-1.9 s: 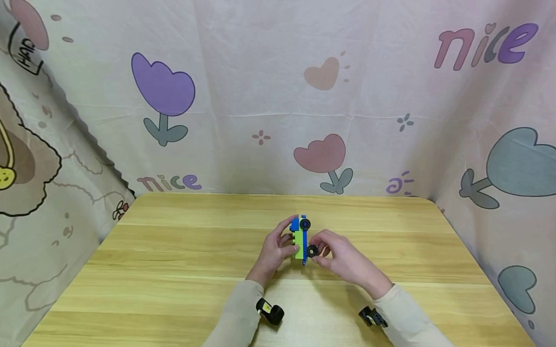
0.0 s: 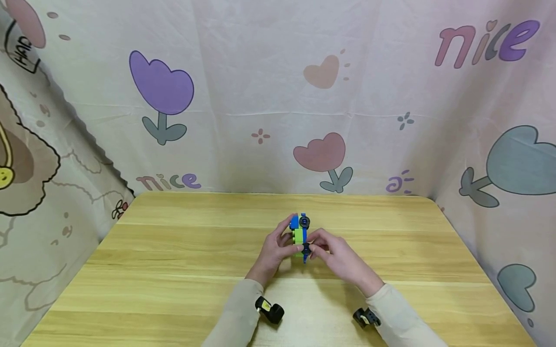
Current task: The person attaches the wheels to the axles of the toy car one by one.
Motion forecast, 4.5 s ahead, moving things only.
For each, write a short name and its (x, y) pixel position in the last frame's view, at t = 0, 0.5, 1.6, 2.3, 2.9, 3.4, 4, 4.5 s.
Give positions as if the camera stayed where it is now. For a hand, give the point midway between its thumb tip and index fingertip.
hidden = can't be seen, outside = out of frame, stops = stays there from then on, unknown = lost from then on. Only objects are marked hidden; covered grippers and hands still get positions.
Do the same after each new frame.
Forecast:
black toy wheel: (307, 249) (305, 249) (308, 248) (309, 246) (309, 238) (315, 228) (311, 226) hidden
left hand: (294, 232) (293, 232) (295, 232) (287, 226) (282, 224) (283, 229) (280, 227) (279, 225)
right hand: (303, 248) (301, 250) (303, 250) (306, 246) (308, 251) (318, 237) (310, 237) (311, 228)

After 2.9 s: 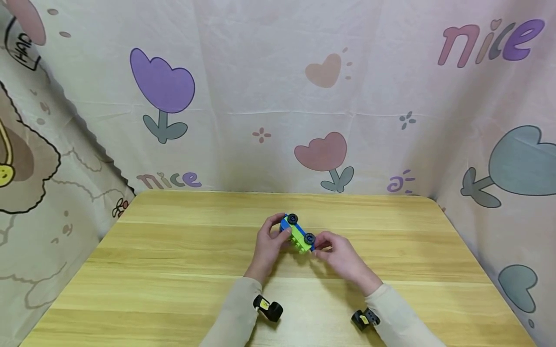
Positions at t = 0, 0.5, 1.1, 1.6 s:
black toy wheel: (310, 238) (316, 228) (312, 226) hidden
right hand: (308, 251) (319, 237) (311, 236) (312, 228)

